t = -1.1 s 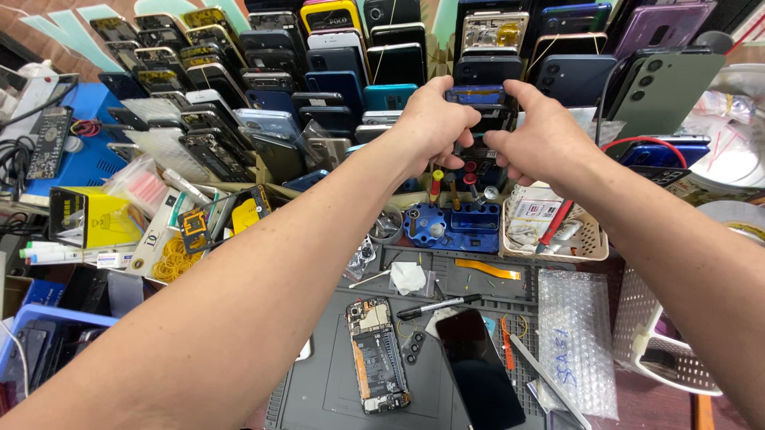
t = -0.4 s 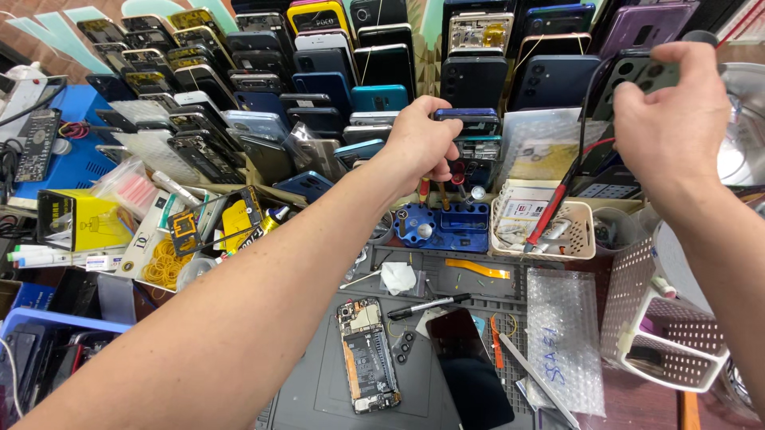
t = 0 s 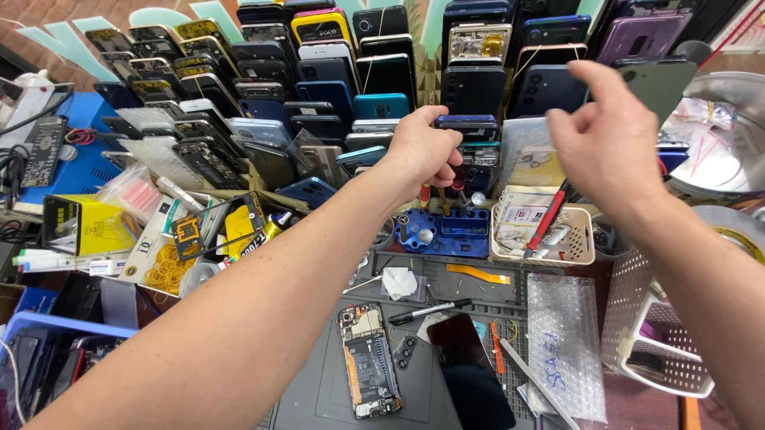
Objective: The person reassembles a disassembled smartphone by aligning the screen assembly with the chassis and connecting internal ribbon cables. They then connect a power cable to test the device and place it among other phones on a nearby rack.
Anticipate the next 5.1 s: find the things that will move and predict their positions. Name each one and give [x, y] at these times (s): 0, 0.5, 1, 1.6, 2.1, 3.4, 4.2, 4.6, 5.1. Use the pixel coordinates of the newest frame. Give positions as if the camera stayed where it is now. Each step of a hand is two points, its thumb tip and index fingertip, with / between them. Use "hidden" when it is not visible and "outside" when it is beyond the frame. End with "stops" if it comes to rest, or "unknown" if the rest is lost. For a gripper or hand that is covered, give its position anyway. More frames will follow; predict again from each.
opened smartphone with exposed battery: [369, 360] [369, 360] [369, 360] [357, 344] [361, 348] [586, 311] outside outside outside
left hand: [454, 139]/[442, 106] [381, 221]/[385, 219] [336, 333]/[333, 331] [334, 325]/[336, 332] [348, 344]/[347, 336] [570, 304]/[572, 292] outside outside outside
right hand: [557, 115]/[579, 73] [411, 225]/[413, 221] [366, 339]/[371, 323] [359, 338]/[374, 319] [366, 347]/[376, 331] [641, 340]/[609, 334] outside outside outside

